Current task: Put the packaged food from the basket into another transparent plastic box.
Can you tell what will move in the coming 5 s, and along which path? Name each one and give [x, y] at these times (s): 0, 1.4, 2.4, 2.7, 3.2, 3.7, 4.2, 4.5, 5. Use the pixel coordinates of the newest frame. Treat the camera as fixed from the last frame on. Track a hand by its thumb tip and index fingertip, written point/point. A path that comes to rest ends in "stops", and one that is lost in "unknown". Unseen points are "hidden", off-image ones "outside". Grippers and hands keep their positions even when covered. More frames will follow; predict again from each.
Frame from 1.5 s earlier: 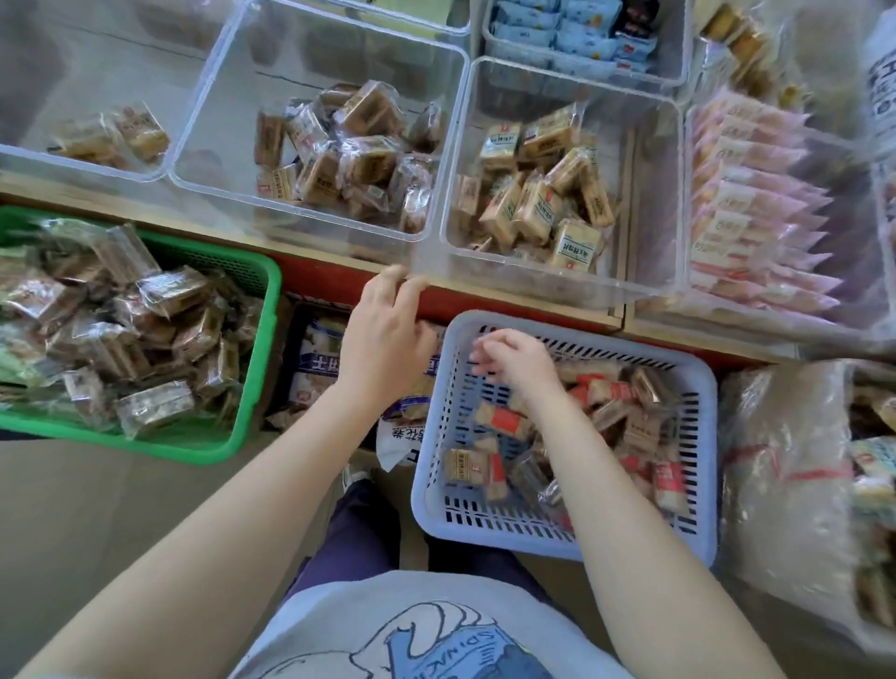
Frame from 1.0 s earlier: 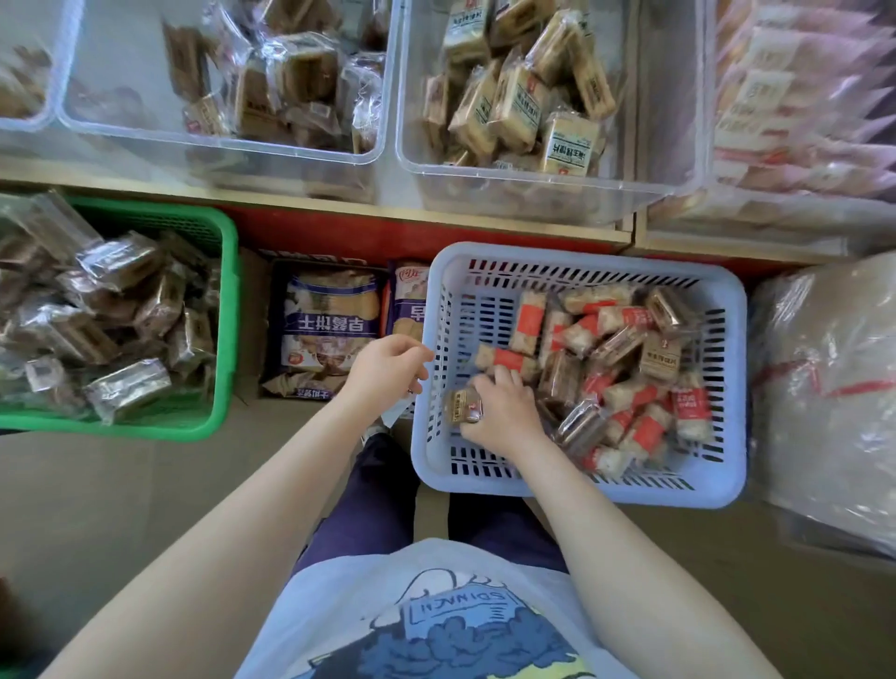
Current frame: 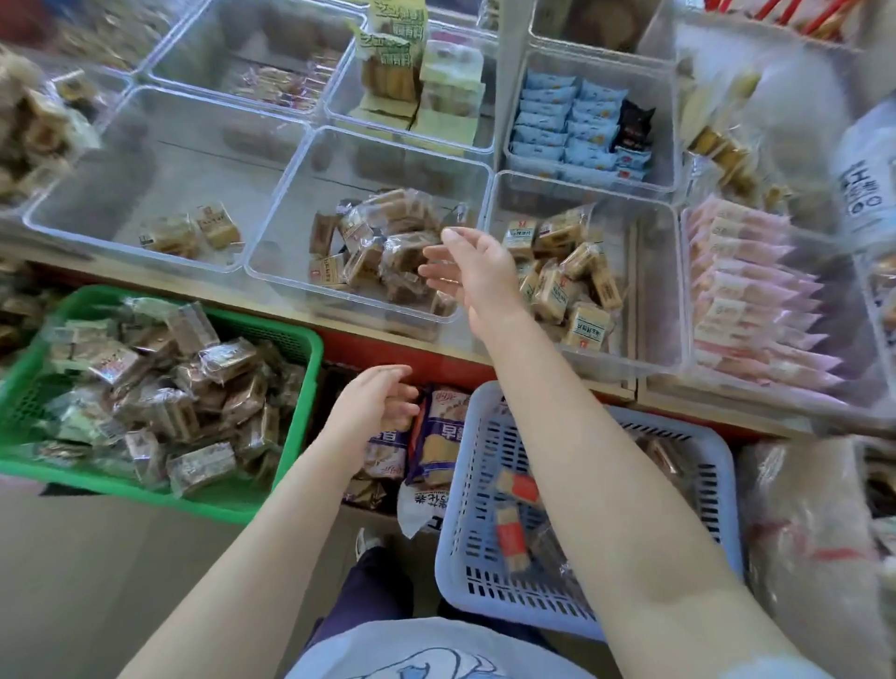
brown wrapped cake packet: hidden [558, 351] [450, 223] stops
brown wrapped cake packet: [586, 564] [586, 564] [586, 564] [592, 549] [603, 522] [535, 376] [399, 201] [372, 237] [380, 236]
brown wrapped cake packet: [549, 550] [549, 550] [549, 550] [549, 550] [549, 550] [549, 550] [549, 550] [549, 550] [535, 535]
left hand: [395, 374]/[410, 371] [560, 340]/[543, 354] [416, 360]/[410, 320] [502, 489]/[501, 492] [545, 503]/[548, 507] [533, 367]/[526, 366] [389, 328]/[376, 284] [377, 341]/[374, 287] [483, 468]/[471, 427]
right hand: [445, 237]/[442, 239] [560, 378]/[572, 326] [512, 313]/[505, 295] [561, 531]/[562, 527] [590, 526]/[611, 505] [565, 325]/[491, 379] [413, 221]/[410, 181] [383, 263]/[392, 223] [551, 506]/[554, 492]

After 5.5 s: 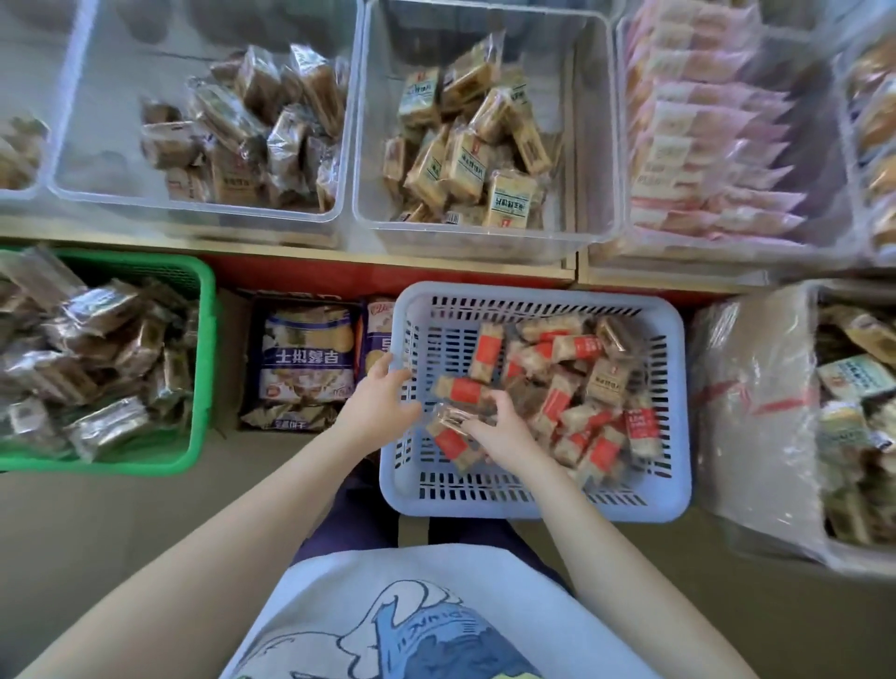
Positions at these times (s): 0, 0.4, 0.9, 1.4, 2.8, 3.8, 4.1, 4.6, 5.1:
brown wrapped cake packet: [462, 420] [374, 256] [279, 190] [294, 195] stops
brown wrapped cake packet: [608, 381] hidden hidden hidden [215, 186] [240, 202] stops
brown wrapped cake packet: [617, 337] [617, 337] hidden hidden hidden [604, 338] [573, 335] [390, 187] [209, 86]
left hand: [420, 398]/[413, 365] [351, 251]/[351, 238] [239, 247]/[236, 210] [451, 338]/[455, 339] [225, 277]/[194, 214] [524, 336]/[522, 335] [575, 311]/[550, 289] [299, 196]/[294, 181] [282, 277]/[233, 189]
right hand: [463, 417]/[474, 399] [388, 227]/[369, 242] [265, 188]/[270, 179] [567, 345]/[583, 330] [219, 183]/[233, 173] [599, 345]/[614, 333] [603, 332]/[571, 333] [404, 178]/[363, 185] [186, 96]/[204, 79]

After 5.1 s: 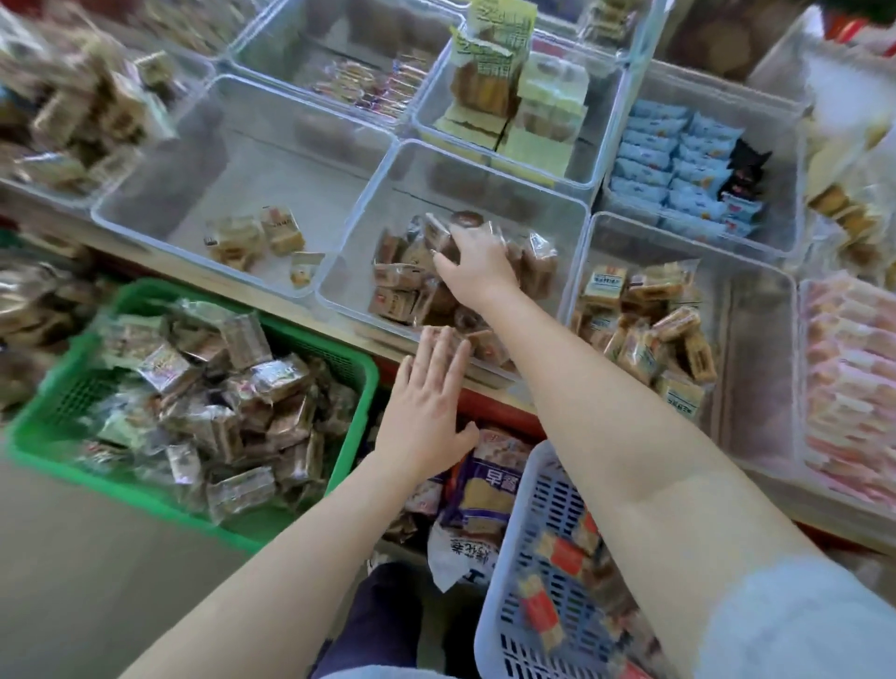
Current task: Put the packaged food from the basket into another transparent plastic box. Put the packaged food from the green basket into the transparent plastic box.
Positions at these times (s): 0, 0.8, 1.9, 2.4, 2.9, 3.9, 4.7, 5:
brown wrapped cake packet: hidden [602, 579] [579, 355] [527, 302] [486, 261] stops
brown wrapped cake packet: hidden hidden hidden hidden hidden hidden [244, 360] [209, 335]
left hand: [471, 419]/[461, 337] [556, 497]/[560, 467] [514, 377]/[493, 333] [476, 414]/[467, 335] [472, 411]/[466, 329] [201, 475]/[221, 471] [92, 323]/[118, 330] [106, 314]/[126, 318]
right hand: [441, 251]/[451, 236] [584, 592]/[620, 558] [592, 342]/[573, 336] [459, 281]/[475, 238] [508, 317]/[496, 300] [342, 515]/[324, 512] [234, 375]/[279, 352] [245, 340]/[255, 329]

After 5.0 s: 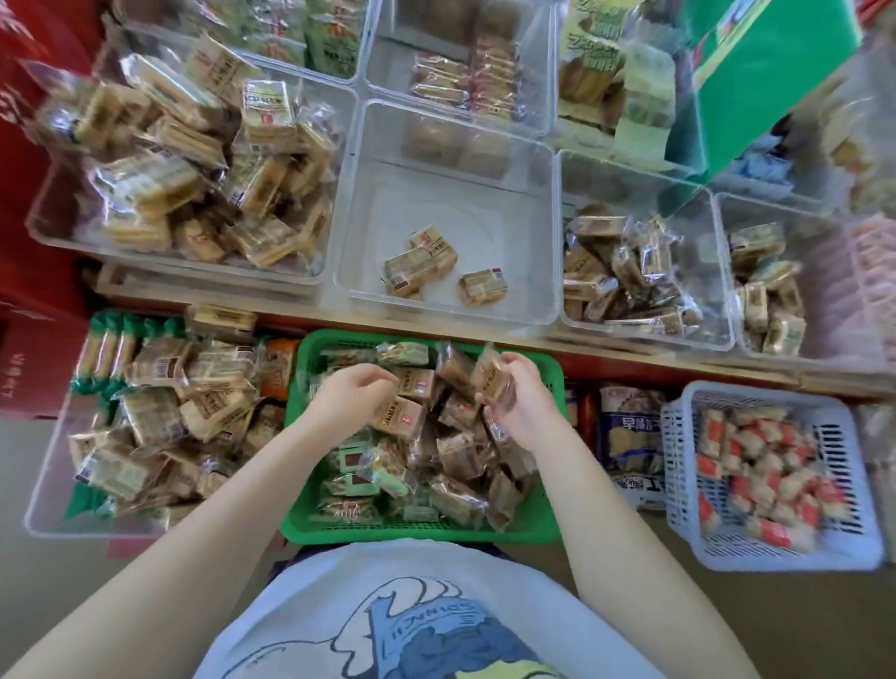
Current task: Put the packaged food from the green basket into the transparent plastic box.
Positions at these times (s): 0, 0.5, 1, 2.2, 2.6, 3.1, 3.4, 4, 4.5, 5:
brown wrapped cake packet: [491, 378] [546, 335] [573, 310] [608, 300] stops
brown wrapped cake packet: hidden [523, 459] [523, 459] [523, 459] [523, 459] [515, 447] [596, 340] [628, 282] [633, 292] [633, 292]
brown wrapped cake packet: hidden hidden [458, 411] [458, 411] [458, 411] [458, 411] [458, 411] [458, 411] [461, 406] [507, 399]
left hand: [389, 383]/[401, 382] [539, 316]/[529, 318] [510, 306]/[499, 307] [501, 324]/[473, 300] [502, 324]/[482, 270] [501, 330]/[492, 276] [505, 333]/[493, 277] [510, 333]/[491, 277] [500, 336]/[491, 280] [500, 332]/[488, 284]
right hand: [498, 373]/[493, 359] [556, 344]/[541, 338] [588, 312]/[577, 304] [636, 285]/[648, 252] [577, 330]/[578, 317] [510, 457]/[517, 426] [583, 344]/[588, 325] [593, 303]/[629, 284] [462, 411]/[485, 387] [494, 429]/[509, 385]

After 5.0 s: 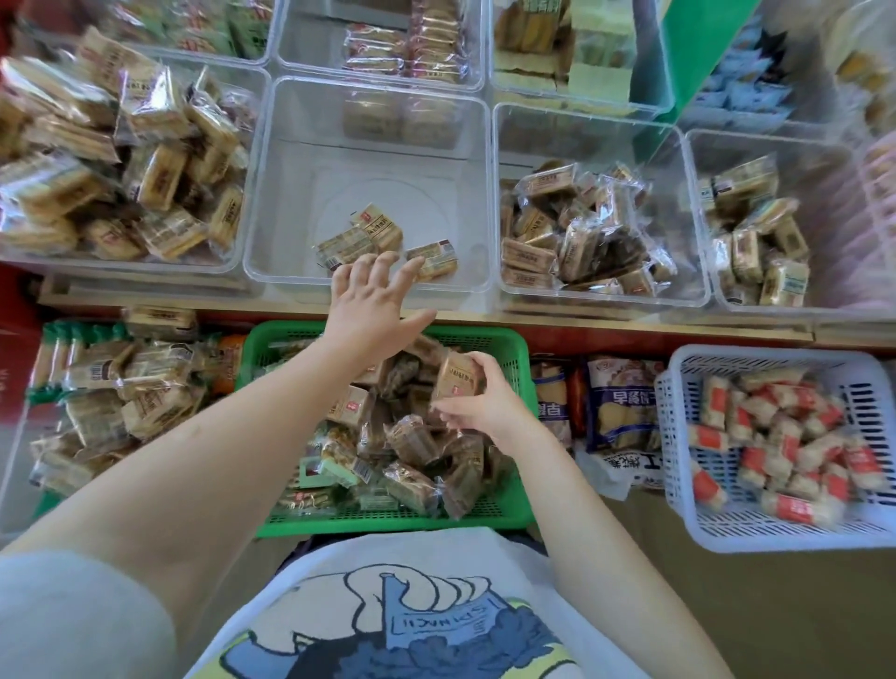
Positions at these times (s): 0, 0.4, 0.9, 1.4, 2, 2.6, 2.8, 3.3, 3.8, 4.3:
brown wrapped cake packet: [456, 378] [544, 219] [519, 210] stops
brown wrapped cake packet: [419, 357] [419, 357] [419, 357] [419, 357] [549, 159] [519, 153] stops
brown wrapped cake packet: [413, 440] [413, 440] [413, 440] [413, 440] [413, 440] [413, 440] [409, 423] [500, 334] [597, 152] [597, 152]
left hand: [432, 306]/[418, 256] [436, 305]/[421, 261] [430, 306]/[419, 260] [415, 303]/[419, 266] [413, 296]/[420, 265] [415, 302]/[417, 265] stops
right hand: [436, 410]/[457, 363] [529, 233]/[567, 184] [463, 337]/[451, 337] [410, 374]/[430, 354] [548, 170]/[568, 186] [413, 408]/[423, 398] [397, 444]/[419, 401] [513, 329]/[468, 315] [632, 179]/[584, 185] [457, 374]/[460, 357]

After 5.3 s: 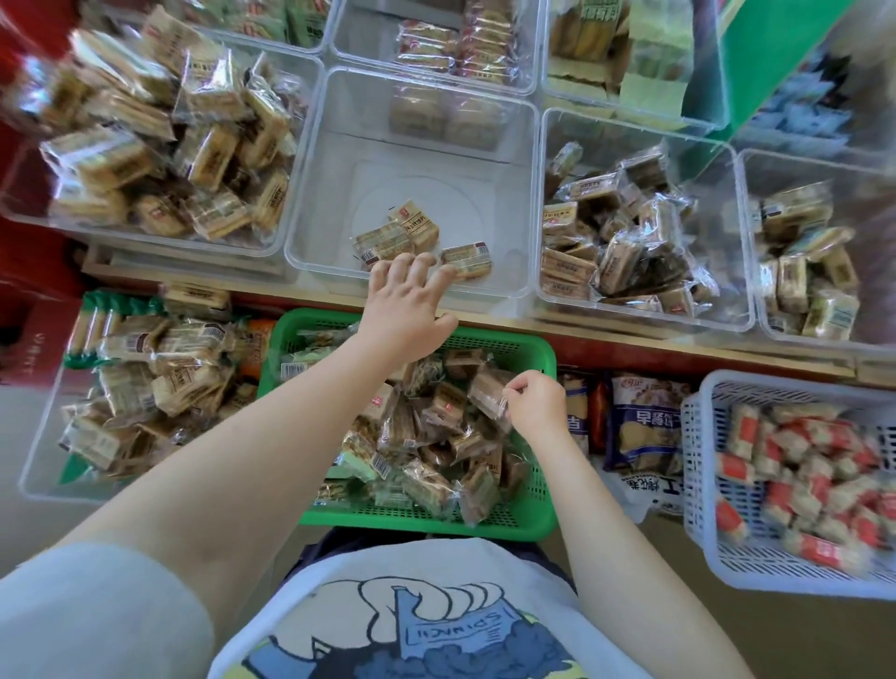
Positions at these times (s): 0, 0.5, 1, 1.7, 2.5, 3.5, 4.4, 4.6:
brown wrapped cake packet: [490, 392] [497, 432] [485, 406] [518, 326] [655, 158] stops
brown wrapped cake packet: [447, 406] [447, 406] [447, 406] [447, 406] [447, 406] [521, 350] [632, 191] [632, 191]
left hand: [449, 310]/[452, 266] [450, 310]/[453, 268] [450, 309]/[452, 268] [452, 309]/[452, 267] [449, 312]/[452, 265] [460, 304]/[450, 272] stops
right hand: [515, 389]/[507, 396] [526, 436]/[514, 436] [482, 413]/[492, 412] [508, 353]/[519, 321] [528, 310]/[507, 305] [538, 341]/[493, 332] [495, 385]/[510, 361] [477, 381]/[490, 357]

